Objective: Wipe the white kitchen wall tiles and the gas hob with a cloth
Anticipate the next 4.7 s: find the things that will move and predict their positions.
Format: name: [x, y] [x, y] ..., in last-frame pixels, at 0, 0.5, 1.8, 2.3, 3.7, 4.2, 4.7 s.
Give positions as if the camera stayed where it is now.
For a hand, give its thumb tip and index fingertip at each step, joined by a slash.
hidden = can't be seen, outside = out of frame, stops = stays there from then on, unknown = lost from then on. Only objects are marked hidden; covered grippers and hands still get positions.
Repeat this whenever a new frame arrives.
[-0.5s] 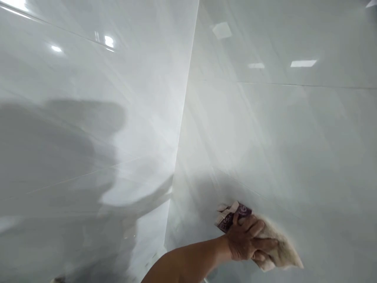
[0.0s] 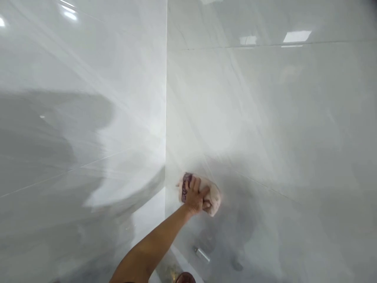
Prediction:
beige cloth with purple band: [199, 194] [258, 182] outside outside outside [305, 251] outside
left hand: [214, 203]/[209, 189] [281, 199]/[281, 179] outside [347, 154]/outside [332, 145]/[362, 118] [254, 221]/[261, 206] [256, 267]/[249, 259]

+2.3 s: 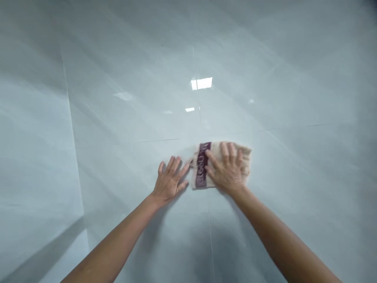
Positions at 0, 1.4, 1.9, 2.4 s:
beige cloth with purple band: [220, 165] [264, 193] [215, 253] [251, 220]
left hand: [185, 179]/[187, 164] [180, 177]/[180, 164] [188, 256]/[187, 237] outside
right hand: [207, 165]/[208, 150] [251, 186]/[269, 177] [205, 254]/[198, 244] [233, 217]/[237, 206]

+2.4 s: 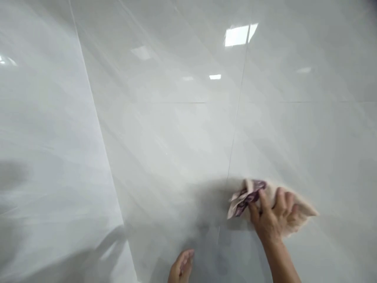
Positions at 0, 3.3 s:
beige cloth with purple band: [271, 207] [211, 227]
left hand: [191, 254]/[196, 254] [209, 241]/[204, 220]
right hand: [249, 199]/[257, 190] [219, 230]/[215, 226]

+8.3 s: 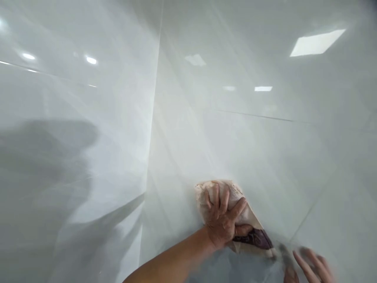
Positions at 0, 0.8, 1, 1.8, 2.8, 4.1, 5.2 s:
beige cloth with purple band: [231, 215] [233, 208] [225, 205] [252, 142] hidden outside [305, 243]
left hand: [254, 229]/[244, 201] [203, 203]/[213, 194] [194, 195]/[204, 190] [197, 191]/[197, 181] [194, 191]/[195, 181] [197, 188]/[196, 177] [199, 189]/[197, 178]

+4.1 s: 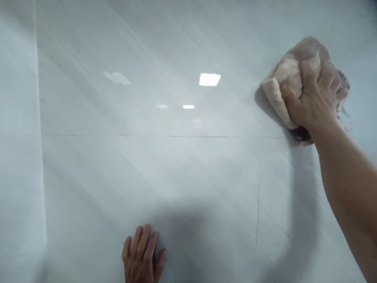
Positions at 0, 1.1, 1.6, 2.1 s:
beige cloth with purple band: [303, 89] [270, 238] [213, 280] [212, 282]
left hand: [162, 246]/[157, 235] [165, 246]/[159, 233] [165, 248]/[160, 234] outside
right hand: [282, 86]/[302, 65] [254, 236]/[262, 227] outside/[199, 278] [213, 278]/[215, 259]

